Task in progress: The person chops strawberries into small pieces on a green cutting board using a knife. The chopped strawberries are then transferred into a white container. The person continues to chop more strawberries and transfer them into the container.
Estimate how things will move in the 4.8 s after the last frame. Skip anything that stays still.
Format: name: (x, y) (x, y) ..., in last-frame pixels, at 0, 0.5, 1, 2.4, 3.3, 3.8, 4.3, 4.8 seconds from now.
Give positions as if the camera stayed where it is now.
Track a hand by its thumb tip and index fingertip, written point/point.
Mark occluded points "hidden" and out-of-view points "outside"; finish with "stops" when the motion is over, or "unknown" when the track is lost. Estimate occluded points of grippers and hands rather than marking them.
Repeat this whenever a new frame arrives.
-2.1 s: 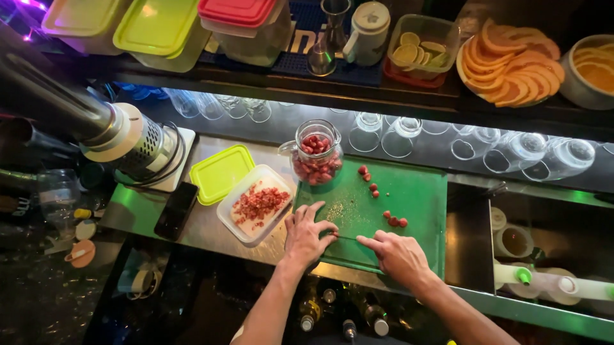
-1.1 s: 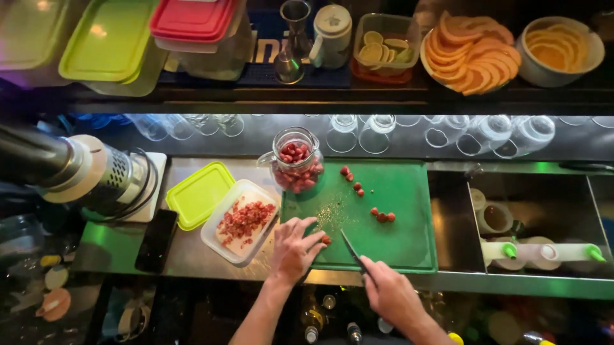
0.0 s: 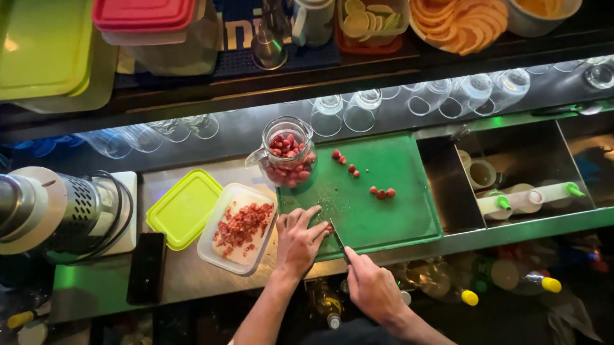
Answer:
small paring knife: (342, 247) (339, 249) (337, 247) (340, 230) (347, 231) (341, 233) stops
left hand: (327, 233)/(328, 224) (327, 233)/(327, 227) (327, 231)/(325, 228) (311, 236)/(304, 218) (320, 232)/(319, 217) (320, 230)/(319, 225) stops
right hand: (349, 270)/(347, 247) (347, 273)/(344, 248) (343, 268)/(340, 244) (352, 251)/(346, 232) (373, 246)/(353, 228) (366, 251)/(346, 232) stops

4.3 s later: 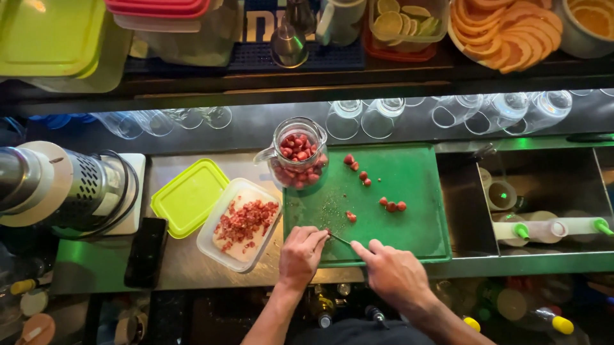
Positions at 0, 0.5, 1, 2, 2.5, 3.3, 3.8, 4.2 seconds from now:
strawberry: (327, 234) (327, 232) (327, 232) (335, 226) (334, 227) (334, 226) (335, 225) (339, 230)
left hand: (327, 237)/(325, 231) (325, 238)/(325, 232) (326, 238)/(323, 234) (335, 232)/(332, 218) (335, 230)/(336, 226) (333, 232)/(333, 224) (335, 231)/(336, 227) (323, 228)/(321, 216)
right hand: (372, 265)/(354, 242) (368, 266)/(351, 242) (378, 271)/(357, 244) (367, 271)/(362, 246) (363, 272)/(355, 246) (361, 265)/(355, 241) (355, 266)/(348, 242) (370, 264)/(361, 245)

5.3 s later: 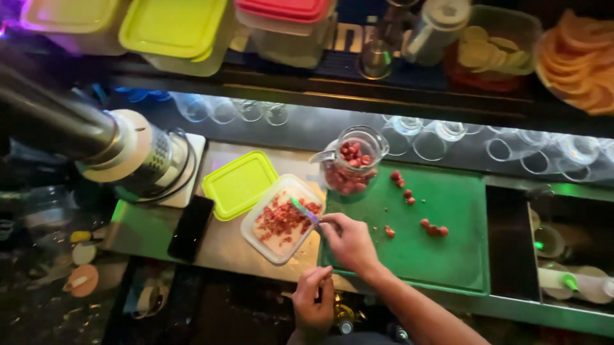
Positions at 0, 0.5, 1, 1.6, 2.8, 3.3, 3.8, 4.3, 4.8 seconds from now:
small paring knife: (312, 217) (402, 273) (408, 227) (334, 232) hidden hidden hidden (369, 265) (372, 290)
strawberry half: (390, 232) (390, 232) (388, 213) hidden hidden hidden hidden hidden hidden
strawberry: (433, 230) (433, 230) (433, 230) (433, 230) hidden hidden hidden (363, 260) (360, 259)
left hand: (327, 278)/(329, 269) (328, 273)/(332, 263) (338, 272)/(342, 262) (330, 280)/(334, 271) unknown
right hand: (323, 229)/(322, 223) (416, 287)/(411, 278) (419, 244)/(418, 232) (349, 242)/(344, 240) unknown

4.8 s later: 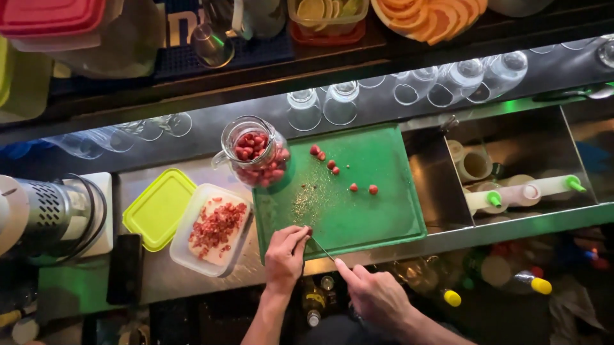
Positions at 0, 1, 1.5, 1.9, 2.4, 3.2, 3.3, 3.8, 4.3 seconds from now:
small paring knife: (329, 256) (324, 253) (343, 260) (340, 256) (355, 237) (338, 233) (342, 236) (338, 235) (353, 242)
left hand: (306, 236)/(306, 228) (301, 235)/(297, 224) (310, 235)/(303, 223) (295, 231)/(287, 217) (309, 241)/(306, 232) (313, 229)/(309, 223) (313, 229)/(309, 224) (311, 230)/(307, 225) (313, 227)/(310, 214)
right hand: (354, 288)/(339, 261) (339, 271)/(328, 253) (364, 279)/(351, 262) (365, 272)/(350, 256) (377, 252)/(363, 240) (358, 246)/(343, 231) (363, 247)/(347, 234) (364, 253)/(345, 236) (374, 258)/(359, 242)

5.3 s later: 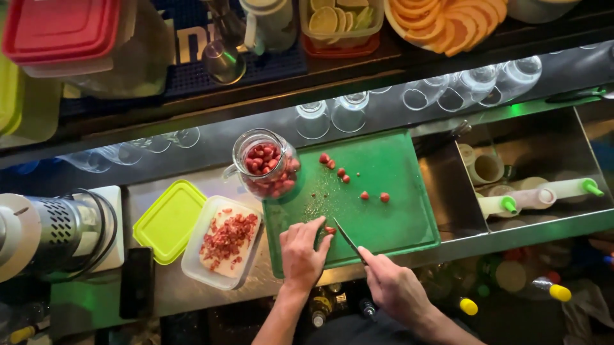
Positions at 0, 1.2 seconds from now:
small paring knife: (355, 248) (342, 248)
right hand: (368, 271)/(360, 247) (359, 274)/(348, 249)

